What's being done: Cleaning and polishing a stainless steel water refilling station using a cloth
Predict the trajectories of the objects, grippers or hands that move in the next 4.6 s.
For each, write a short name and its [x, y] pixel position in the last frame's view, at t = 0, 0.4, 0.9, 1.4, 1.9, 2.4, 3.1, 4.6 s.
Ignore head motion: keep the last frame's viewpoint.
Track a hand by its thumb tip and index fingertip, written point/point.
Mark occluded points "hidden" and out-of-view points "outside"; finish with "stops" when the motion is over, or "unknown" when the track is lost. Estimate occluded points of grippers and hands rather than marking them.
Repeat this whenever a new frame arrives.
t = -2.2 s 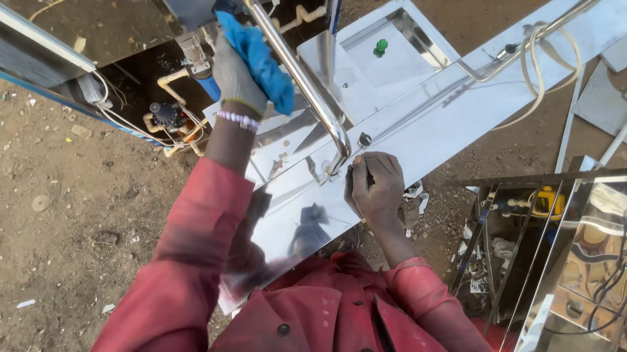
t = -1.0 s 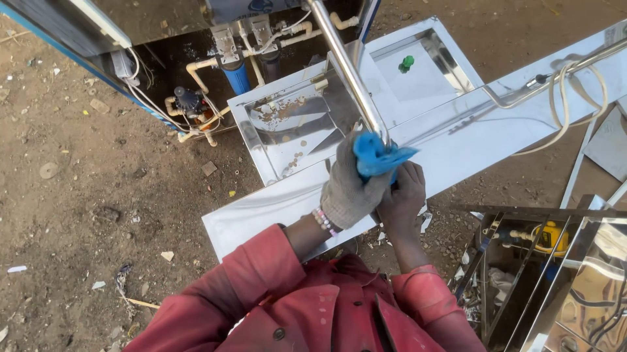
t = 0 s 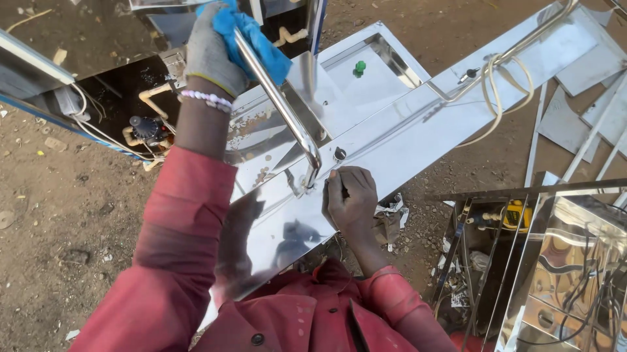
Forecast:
blue cloth: [251, 45] [285, 137] [318, 176] [276, 74] [242, 59] [244, 87] [227, 68] [220, 94]
left hand: [238, 11]/[248, 27] [266, 98]/[266, 103] [331, 178]/[313, 151] [263, 38]/[279, 58] [223, 20]/[227, 30] [220, 51]/[229, 55] [185, 49]/[202, 55] [187, 64]/[225, 86]

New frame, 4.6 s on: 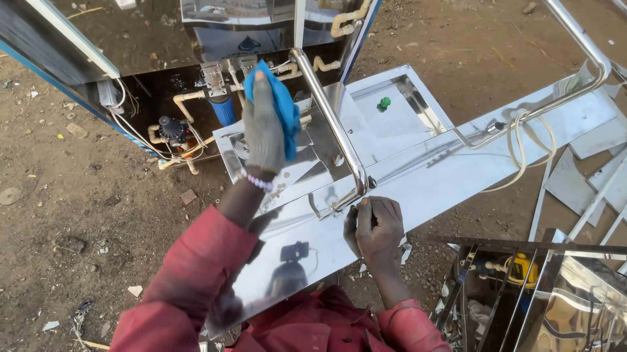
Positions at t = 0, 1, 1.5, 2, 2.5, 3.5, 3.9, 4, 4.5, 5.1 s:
blue cloth: [281, 108] [391, 198] [446, 142] [411, 160] [445, 137] [406, 176] [477, 170] [483, 182] [570, 130] [530, 121]
left hand: [260, 77]/[285, 101] [355, 250]/[331, 206] [357, 212]/[348, 182] [352, 200]/[351, 168] [349, 195]/[347, 189] [354, 197]/[338, 197] [378, 226]/[372, 227] [469, 245]/[444, 259] [507, 260]/[489, 258] [485, 246]/[471, 243]
right hand: [365, 202]/[361, 209] [399, 210]/[404, 189] [447, 153]/[457, 143] [415, 171]/[419, 162] [446, 146]/[455, 146] [413, 181]/[417, 164] [485, 179]/[490, 171] [495, 193]/[492, 185] [577, 134]/[565, 135] [541, 124]/[541, 132]

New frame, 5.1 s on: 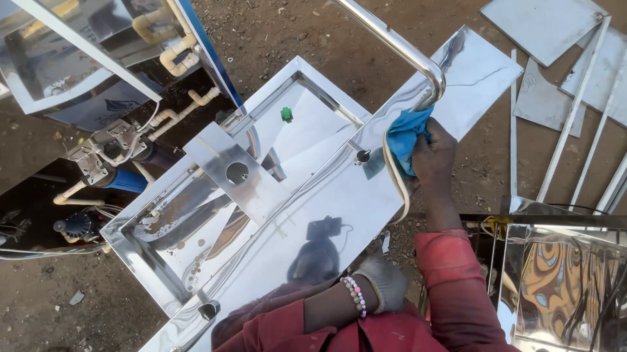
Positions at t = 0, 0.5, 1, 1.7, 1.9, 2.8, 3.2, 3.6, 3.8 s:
blue cloth: [408, 134] [433, 113] [419, 108] [437, 108] [475, 107] [410, 125] [401, 57] [362, 21] [399, 40]
left hand: [403, 299]/[394, 289] [407, 299]/[394, 288] [413, 302]/[400, 295] [412, 296]/[398, 290] [404, 293]/[390, 292] [408, 291]/[394, 294] [408, 293]/[407, 292] [413, 287]/[401, 284] [417, 286]/[416, 281]
right hand: [422, 133]/[422, 147] [420, 113]/[411, 105] [404, 105]/[404, 103] [433, 104]/[429, 80] [494, 94]/[508, 77] [402, 120]/[419, 100] [410, 66]/[422, 40] [351, 44]/[375, 24] [383, 62]/[412, 51]

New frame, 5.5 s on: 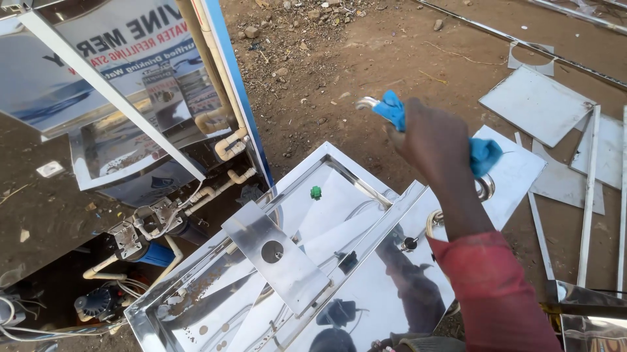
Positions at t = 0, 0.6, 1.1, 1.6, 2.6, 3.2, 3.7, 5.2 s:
blue cloth: [396, 111] [480, 176] [452, 216] [445, 213] [437, 216] [437, 215] [482, 244] [459, 233]
right hand: [388, 125]/[409, 119] [505, 157]/[459, 180] [452, 223]/[446, 192] [425, 213]/[433, 205] [427, 223]/[441, 225] [447, 216]/[447, 220] [460, 236]/[482, 232] [445, 234]/[469, 210]

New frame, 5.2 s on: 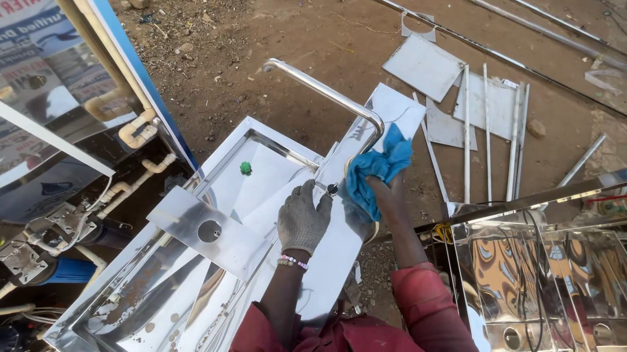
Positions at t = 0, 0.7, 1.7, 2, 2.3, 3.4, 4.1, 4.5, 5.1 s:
blue cloth: [378, 170] [353, 162] [365, 158] [438, 145] [359, 159] [410, 154] [376, 153] [385, 165] [377, 164]
right hand: [368, 172]/[383, 150] [360, 166]/[357, 155] [378, 160]/[381, 152] [427, 145]/[448, 126] [362, 161]/[366, 152] [390, 170]/[422, 154] [375, 185]/[369, 175] [389, 184]/[399, 165] [373, 184]/[371, 176]

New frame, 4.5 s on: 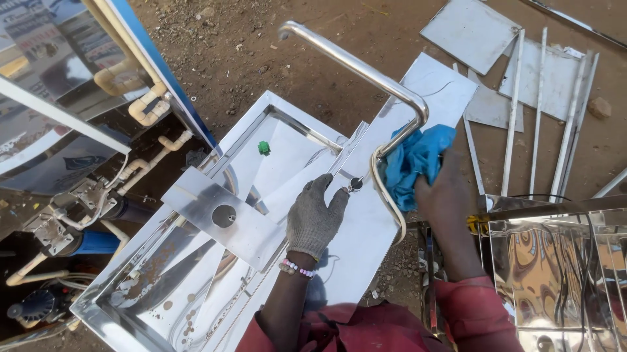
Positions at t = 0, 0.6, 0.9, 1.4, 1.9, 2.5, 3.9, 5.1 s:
blue cloth: [415, 159] [406, 157] [406, 158] [392, 165] [396, 164] [394, 167] [404, 152] [400, 153]
right hand: [418, 181]/[433, 160] [399, 180]/[397, 170] [402, 180]/[398, 172] [388, 185]/[387, 177] [390, 181]/[383, 174] [391, 182]/[387, 178] [401, 173]/[393, 164] [393, 172]/[389, 173]

